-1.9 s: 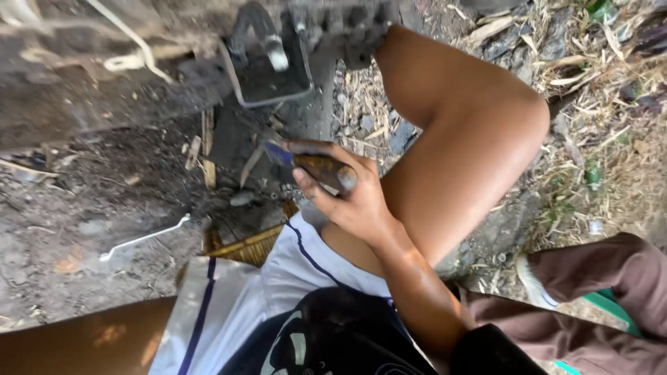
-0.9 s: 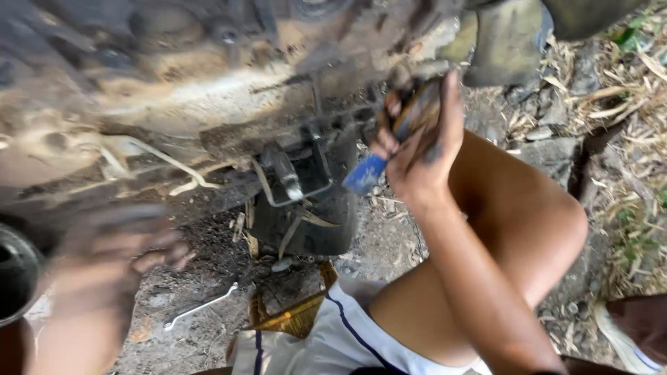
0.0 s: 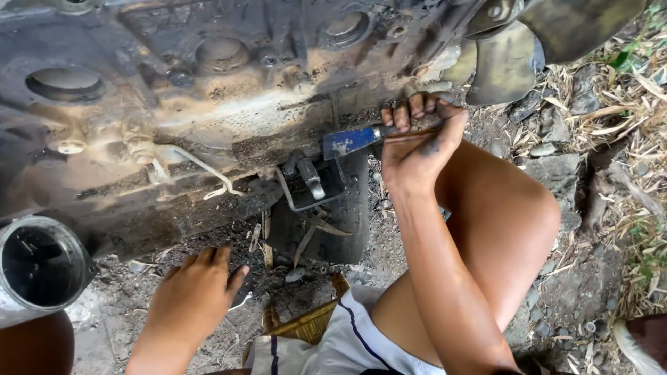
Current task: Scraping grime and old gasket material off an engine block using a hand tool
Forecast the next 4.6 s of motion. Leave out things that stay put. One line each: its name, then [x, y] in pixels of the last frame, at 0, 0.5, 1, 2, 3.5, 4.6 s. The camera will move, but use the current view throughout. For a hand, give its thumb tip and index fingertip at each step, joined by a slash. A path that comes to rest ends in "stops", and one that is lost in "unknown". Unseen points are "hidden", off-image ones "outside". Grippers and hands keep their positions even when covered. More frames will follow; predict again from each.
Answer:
blue-bladed scraper with wooden handle: [386, 132] [345, 139] [354, 126] [333, 122] [312, 137] [301, 132]
right hand: [444, 101]/[429, 114] [389, 101]/[389, 112] [415, 103]/[402, 112] [402, 91]/[378, 118] [369, 115]/[357, 129] [359, 113]/[354, 140]

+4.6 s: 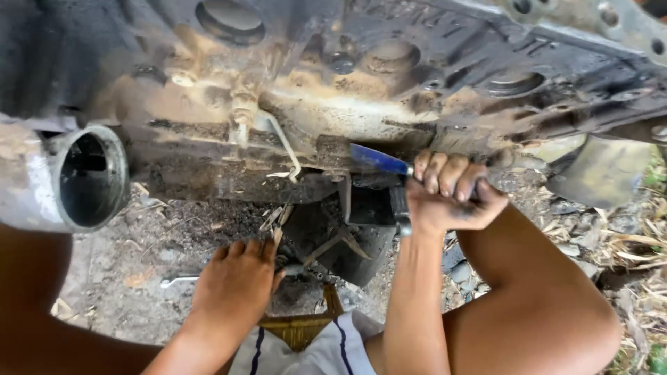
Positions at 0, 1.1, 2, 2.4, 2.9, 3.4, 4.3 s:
blue-bladed scraper with wooden handle: [419, 173] [471, 193] [413, 186] [410, 184] [447, 200] [399, 187] [439, 185]
left hand: [280, 275]/[260, 249] [281, 280]/[262, 253] [276, 269]/[257, 243] [276, 270]/[257, 239] [275, 269]/[255, 240] stops
right hand: [499, 188]/[473, 207] [583, 204]/[545, 227] [511, 181]/[488, 205] [508, 184]/[477, 206] [527, 216]/[484, 227] [491, 190]/[459, 207] [514, 172]/[488, 192]

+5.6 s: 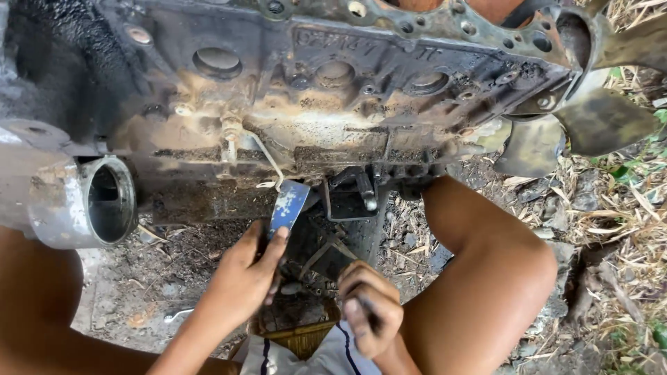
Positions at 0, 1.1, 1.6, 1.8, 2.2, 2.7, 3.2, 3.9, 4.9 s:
blue-bladed scraper with wooden handle: [277, 237] [319, 210] [312, 199] [314, 198] [308, 205] [319, 198] [321, 188] [311, 203] [307, 212]
left hand: [288, 237]/[283, 237] [319, 207]/[319, 210] [313, 193]/[308, 208] [319, 196]/[314, 210] [317, 197]/[310, 218] [321, 198]/[312, 226] [324, 182]/[300, 213] [317, 189]/[302, 217] [228, 189]/[222, 202]
right hand: [343, 305]/[347, 319] [317, 221]/[301, 218] [300, 212]/[289, 201] [309, 214]/[292, 209] [307, 214]/[290, 218] [312, 213]/[291, 220] [304, 205]/[292, 214] [302, 207]/[285, 213] [304, 205]/[297, 215]

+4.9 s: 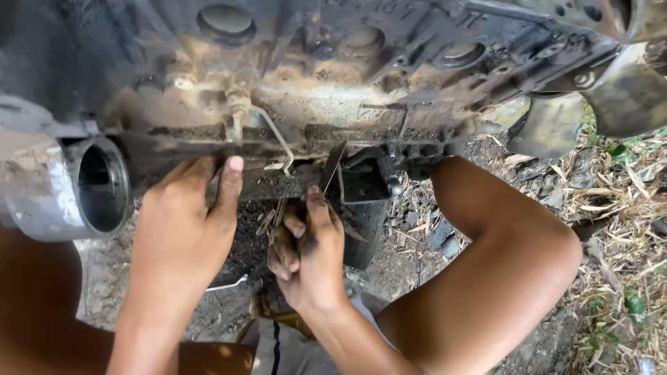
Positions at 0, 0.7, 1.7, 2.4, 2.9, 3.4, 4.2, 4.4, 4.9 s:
blue-bladed scraper with wooden handle: [319, 195] [320, 182] [350, 194] [361, 186] [354, 200] [345, 195] [339, 211] [335, 210] [327, 208]
left hand: [233, 169]/[225, 184] [233, 174]/[215, 175] [240, 183]/[219, 174] [248, 190]/[231, 184] [237, 191]/[216, 184] [241, 191]/[223, 184] [246, 194]/[228, 190] [249, 197]/[228, 188] [253, 200]/[229, 198]
right hand: [316, 187]/[308, 198] [307, 181]/[302, 180] [346, 209]/[352, 202] [358, 199]/[358, 174] [346, 217]/[354, 200] [347, 220]/[354, 184] [339, 238]/[338, 221] [329, 229]/[330, 226] [321, 219]/[325, 220]

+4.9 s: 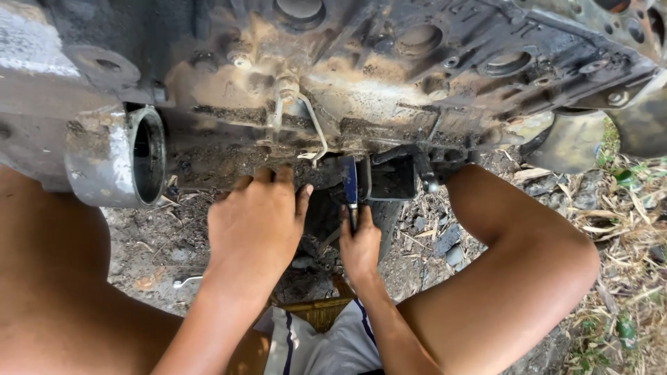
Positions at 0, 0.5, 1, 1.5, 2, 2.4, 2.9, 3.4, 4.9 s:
blue-bladed scraper with wooden handle: [352, 203] [355, 192] [339, 192] [340, 209] [347, 214] [349, 217] [364, 215] [352, 206] [362, 212]
left hand: [300, 184]/[275, 181] [311, 204]/[289, 197] [313, 206]/[289, 193] [308, 210]/[281, 198] [308, 225]/[287, 210] [308, 224]/[286, 206] [322, 222]/[303, 206] [361, 209]/[351, 203] [344, 235]/[326, 230]
right hand: [346, 213]/[348, 214] [345, 195]/[347, 213] [330, 204]/[338, 209] [331, 225]/[334, 228] [348, 228]/[338, 236] [351, 228]/[342, 234] [375, 215]/[350, 216] [361, 215]/[359, 234] [360, 216]/[361, 227]

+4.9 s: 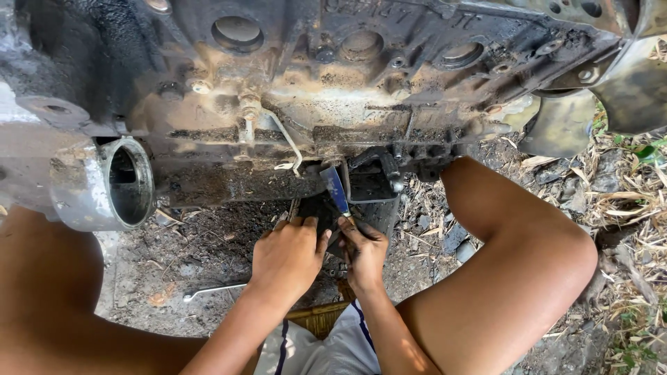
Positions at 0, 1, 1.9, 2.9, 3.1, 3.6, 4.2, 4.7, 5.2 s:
blue-bladed scraper with wooden handle: [345, 213] [336, 217] [338, 213] [348, 206] [349, 205] [352, 211] [351, 197] [356, 211] [352, 204]
left hand: [324, 237]/[309, 233] [305, 248]/[286, 229] [304, 245]/[285, 227] [306, 247]/[286, 232] [307, 247]/[286, 234] [302, 247]/[281, 233] [292, 251]/[285, 236] [279, 253]/[274, 236] [281, 255]/[278, 237]
right hand: [344, 217]/[346, 227] [333, 225]/[332, 230] [338, 219]/[335, 227] [348, 210]/[351, 216] [352, 213]/[352, 216] [351, 222]/[353, 218] [358, 206]/[367, 219] [359, 209]/[357, 225] [354, 208]/[354, 223]

